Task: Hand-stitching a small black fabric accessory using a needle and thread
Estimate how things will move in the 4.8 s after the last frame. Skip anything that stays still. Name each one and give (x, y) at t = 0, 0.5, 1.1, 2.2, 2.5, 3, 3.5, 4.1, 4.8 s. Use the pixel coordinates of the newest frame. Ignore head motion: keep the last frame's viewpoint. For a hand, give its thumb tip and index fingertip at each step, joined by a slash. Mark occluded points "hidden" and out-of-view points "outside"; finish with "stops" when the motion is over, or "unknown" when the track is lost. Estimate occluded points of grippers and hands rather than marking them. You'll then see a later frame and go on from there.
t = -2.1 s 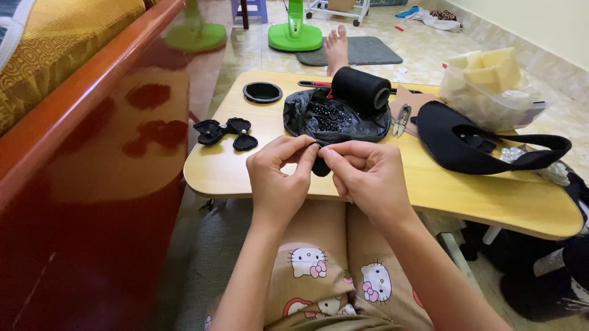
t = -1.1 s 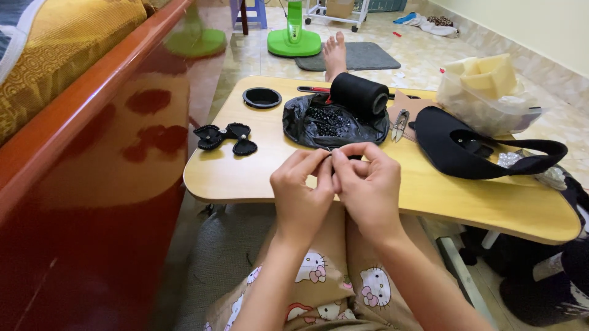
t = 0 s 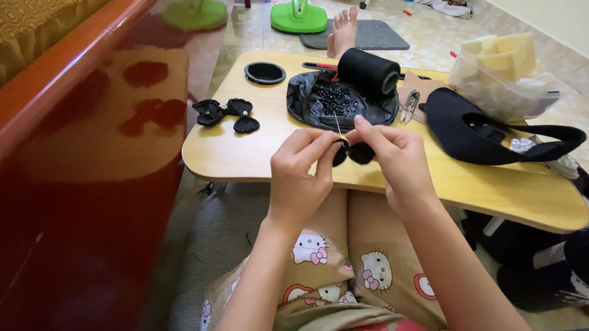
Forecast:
black fabric bow: (348, 151) (358, 162) (342, 157) (305, 157) (306, 160) (304, 165) (306, 163) (303, 159) (303, 158)
sewing needle with thread: (338, 127) (354, 137) (475, 113) (427, 114) (433, 115) (438, 113) (435, 115) (451, 117) (439, 120)
left hand: (337, 139)/(342, 136) (347, 147)/(354, 147) (327, 146)/(331, 137) (312, 141)/(315, 144) (314, 153)/(317, 150) (309, 163)/(310, 157) (312, 148)/(316, 149) (304, 142)/(313, 144) (306, 141)/(313, 142)
right hand: (357, 121)/(349, 138) (363, 124)/(359, 133) (478, 111)/(479, 122) (434, 117)/(428, 127) (440, 116)/(434, 126) (443, 115)/(440, 126) (442, 116)/(438, 126) (456, 119)/(455, 126) (446, 120)/(442, 128)

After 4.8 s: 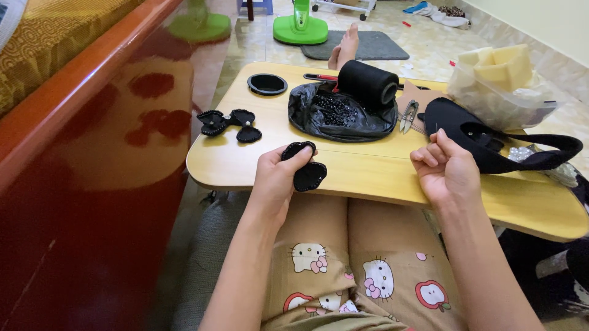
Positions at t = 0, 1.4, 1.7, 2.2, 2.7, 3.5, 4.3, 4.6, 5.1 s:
black fabric bow: (305, 166) (321, 171) stops
sewing needle with thread: (437, 129) (345, 150) (343, 152) (342, 152) (341, 153) (339, 153) (335, 152) (334, 154) (332, 156)
left hand: (307, 151)/(314, 151) (330, 152)/(330, 154) (333, 150)/(331, 156) (332, 151)/(331, 159) (334, 153)/(333, 160) (334, 153)/(333, 160) (332, 152)/(329, 161) stops
right hand: (444, 129)/(441, 136) (348, 151)/(349, 144) (346, 152)/(347, 147) (346, 152)/(346, 148) (345, 152)/(345, 149) (341, 151)/(342, 147) (334, 157)/(337, 147) (332, 159)/(334, 150) (337, 153)/(335, 142)

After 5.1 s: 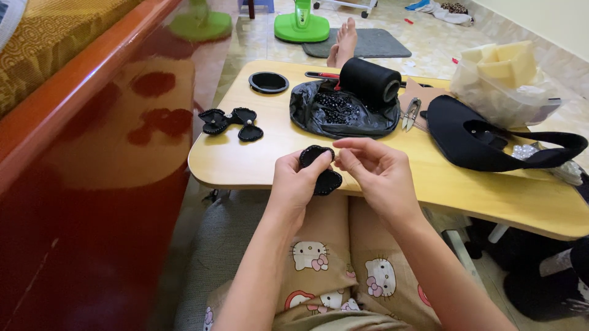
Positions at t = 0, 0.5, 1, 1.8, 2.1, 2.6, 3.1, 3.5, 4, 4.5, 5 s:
black fabric bow: (321, 171) (324, 175) (300, 160) (293, 165) (295, 165) (304, 169) (304, 168) (309, 169) (316, 175) stops
sewing needle with thread: (333, 154) (330, 153) (374, 142) (404, 127) (398, 133) (390, 137) (390, 140) (360, 146) (345, 155) stops
left hand: (331, 154)/(330, 164) (336, 155)/(331, 168) (309, 156)/(308, 160) (297, 142)/(303, 148) (300, 141)/(305, 145) (311, 148)/(316, 153) (312, 147)/(316, 152) (317, 149)/(319, 155) (330, 156)/(331, 166) stops
right hand: (339, 152)/(336, 141) (331, 160)/(334, 150) (410, 122)/(410, 120) (408, 127)/(406, 129) (400, 131)/(398, 134) (390, 136)/(389, 140) (392, 137)/(389, 139) (360, 142)/(357, 141) (349, 147)/(342, 152) stops

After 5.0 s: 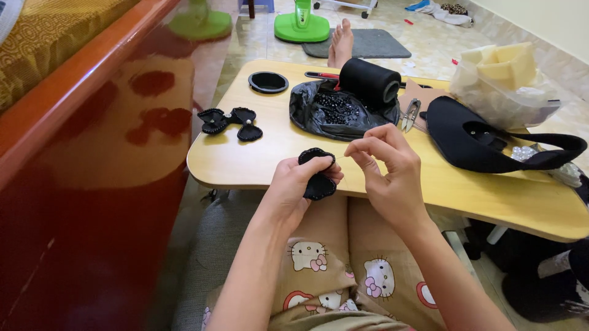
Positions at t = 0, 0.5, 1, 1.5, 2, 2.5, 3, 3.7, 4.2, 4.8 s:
black fabric bow: (318, 176) (323, 183) (320, 178) (324, 178) (319, 177) (321, 178) (312, 161) (276, 145) (310, 150) (339, 154)
sewing needle with thread: (348, 156) (345, 167) (330, 171) (329, 179) (328, 171) (330, 170) (340, 147) (344, 147) hidden hidden
left hand: (332, 158)/(332, 169) (337, 166)/(337, 178) (336, 157)/(335, 165) (340, 154)/(336, 163) (331, 154)/(326, 161) (330, 157)/(326, 161) (314, 141)/(310, 144) (267, 122)/(271, 132) (303, 127)/(302, 130) (327, 149)/(326, 143)
right hand: (355, 147)/(348, 154) (354, 154)/(346, 163) (329, 175)/(333, 149) (333, 159)/(332, 161) (325, 177)/(327, 162) (328, 175)/(329, 160) (356, 144)/(355, 145) (346, 144)/(339, 155) (326, 162)/(329, 158) (360, 146)/(362, 147)

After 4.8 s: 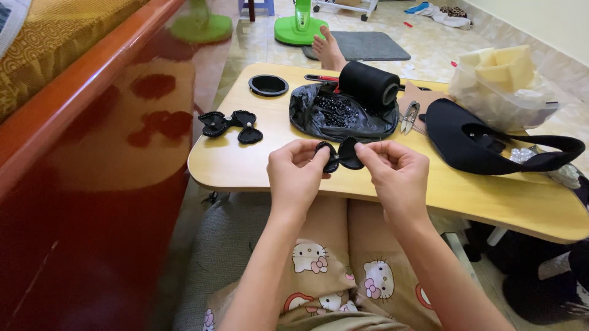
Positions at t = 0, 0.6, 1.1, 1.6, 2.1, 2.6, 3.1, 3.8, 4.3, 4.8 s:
black fabric bow: (338, 156) (337, 157) (338, 159) (323, 167) (301, 162) (303, 181) (292, 176) (337, 164) (339, 167) (417, 129)
sewing needle with thread: hidden hidden hidden (395, 121) (419, 120) (437, 114) (414, 128) (363, 145) (365, 146) (456, 120)
left hand: (326, 151)/(325, 146) (327, 153)/(324, 145) (328, 148)/(325, 142) (310, 149)/(311, 144) (286, 149)/(288, 148) (298, 164)/(299, 163) (285, 161)/(285, 163) (323, 148)/(326, 146) (328, 148)/(326, 149) (314, 141)/(310, 139)
right hand: (358, 148)/(361, 149) (358, 148)/(359, 149) (358, 148)/(361, 150) (399, 116)/(389, 117) (432, 114)/(421, 115) (449, 110)/(438, 114) (427, 123)/(416, 126) (349, 149)/(350, 153) (349, 151)/(353, 154) (441, 121)/(441, 133)

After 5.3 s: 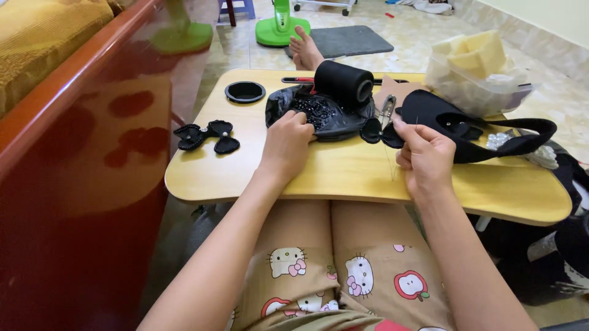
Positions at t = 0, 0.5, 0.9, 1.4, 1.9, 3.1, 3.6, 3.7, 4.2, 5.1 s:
black fabric bow: (382, 132) (383, 132) (383, 133) (380, 139) (375, 144) (371, 158) (372, 153) (372, 152) (373, 149) (369, 155)
sewing needle with thread: (417, 120) (420, 119) (419, 121) (415, 124) (408, 126) (397, 140) hidden hidden hidden hidden
black plastic bag of beads: (318, 114) (310, 128) (308, 146) (311, 146) stops
large black thread spool: (343, 83) (340, 93) (334, 104) (336, 106) stops
left hand: (315, 136)/(307, 138) (307, 153)/(298, 160) (304, 177)/(301, 180) (307, 181)/(303, 169) (243, 115)/(244, 115) (215, 109)/(204, 116) (218, 109)/(205, 113) (218, 111)/(206, 116) (230, 97)/(225, 94) (301, 148)/(301, 142)
right hand: (395, 122)/(398, 132) (397, 120)/(400, 131) (397, 121)/(400, 131) (394, 124)/(397, 134) (388, 130)/(391, 135) (383, 143)/(386, 145) (384, 140)/(387, 142) (384, 139)/(388, 139) (384, 135)/(389, 139) (381, 141)/(386, 143)

